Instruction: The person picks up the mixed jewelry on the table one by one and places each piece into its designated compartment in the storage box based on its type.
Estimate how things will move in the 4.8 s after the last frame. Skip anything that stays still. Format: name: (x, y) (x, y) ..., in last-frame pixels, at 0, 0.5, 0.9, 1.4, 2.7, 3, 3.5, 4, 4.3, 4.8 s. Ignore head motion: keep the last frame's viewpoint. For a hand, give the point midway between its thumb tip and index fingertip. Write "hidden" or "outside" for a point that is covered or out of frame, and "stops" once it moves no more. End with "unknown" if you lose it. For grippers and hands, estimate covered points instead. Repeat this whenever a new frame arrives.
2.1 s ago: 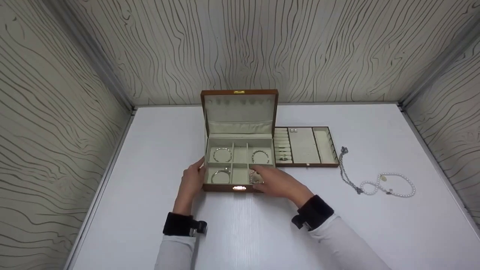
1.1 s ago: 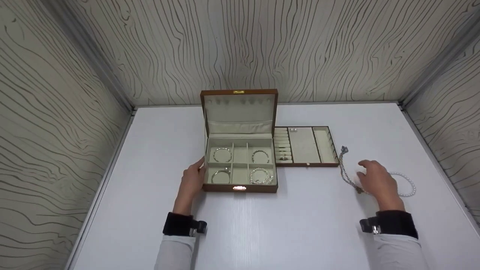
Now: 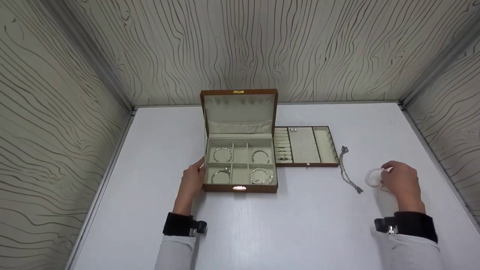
white pearl necklace: (377, 178) (376, 158) (346, 148) (293, 152) (241, 167) (239, 171) (241, 174) (238, 173) stops
right hand: (388, 176) (405, 146) (369, 134) (311, 142) (248, 165) (252, 171) (257, 172) (249, 176) (249, 182) (247, 181)

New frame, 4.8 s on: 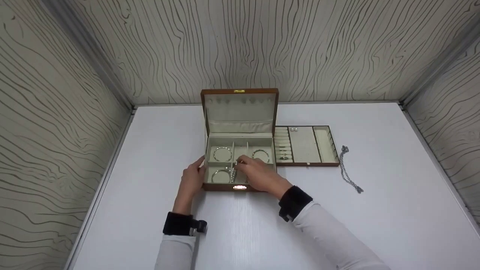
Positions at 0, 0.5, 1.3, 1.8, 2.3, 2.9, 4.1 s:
right hand: (247, 181) (248, 183) (247, 188) (246, 187) (246, 190) (269, 175) (365, 183)

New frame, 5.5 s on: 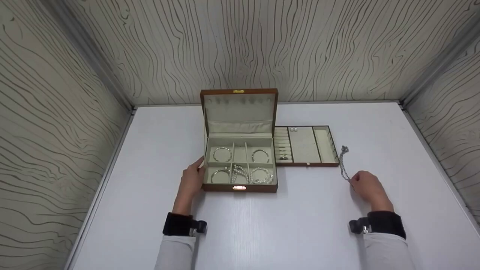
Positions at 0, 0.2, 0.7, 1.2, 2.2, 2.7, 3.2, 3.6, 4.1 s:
silver chain necklace: (343, 169) (344, 169) (347, 169) (350, 167) (342, 156) (318, 158) (305, 146) (299, 149) (302, 148)
left hand: (210, 167) (211, 167) (211, 167) (211, 167) (212, 166) (230, 148) (239, 138) stops
right hand: (358, 188) (358, 187) (364, 175) (373, 163) (364, 141) (336, 138) (317, 134) (310, 133) (308, 134)

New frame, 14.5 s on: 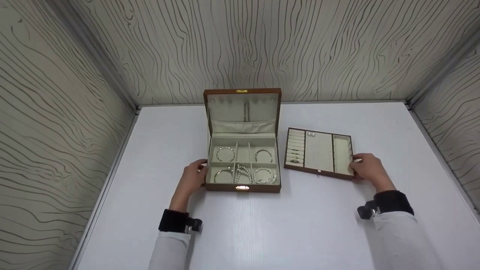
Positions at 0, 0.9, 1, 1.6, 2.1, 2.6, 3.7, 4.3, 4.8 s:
brown jewelry tray with cream lining: (319, 153) (320, 149) (318, 148) (313, 153) (298, 153) (274, 152) (253, 156) stops
left hand: (215, 170) (214, 170) (213, 169) (214, 165) (231, 161) (243, 161) (225, 165) (225, 167) (225, 169)
right hand: (357, 168) (360, 166) (358, 165) (354, 168) (340, 167) (315, 164) (291, 168) (290, 172) (290, 173)

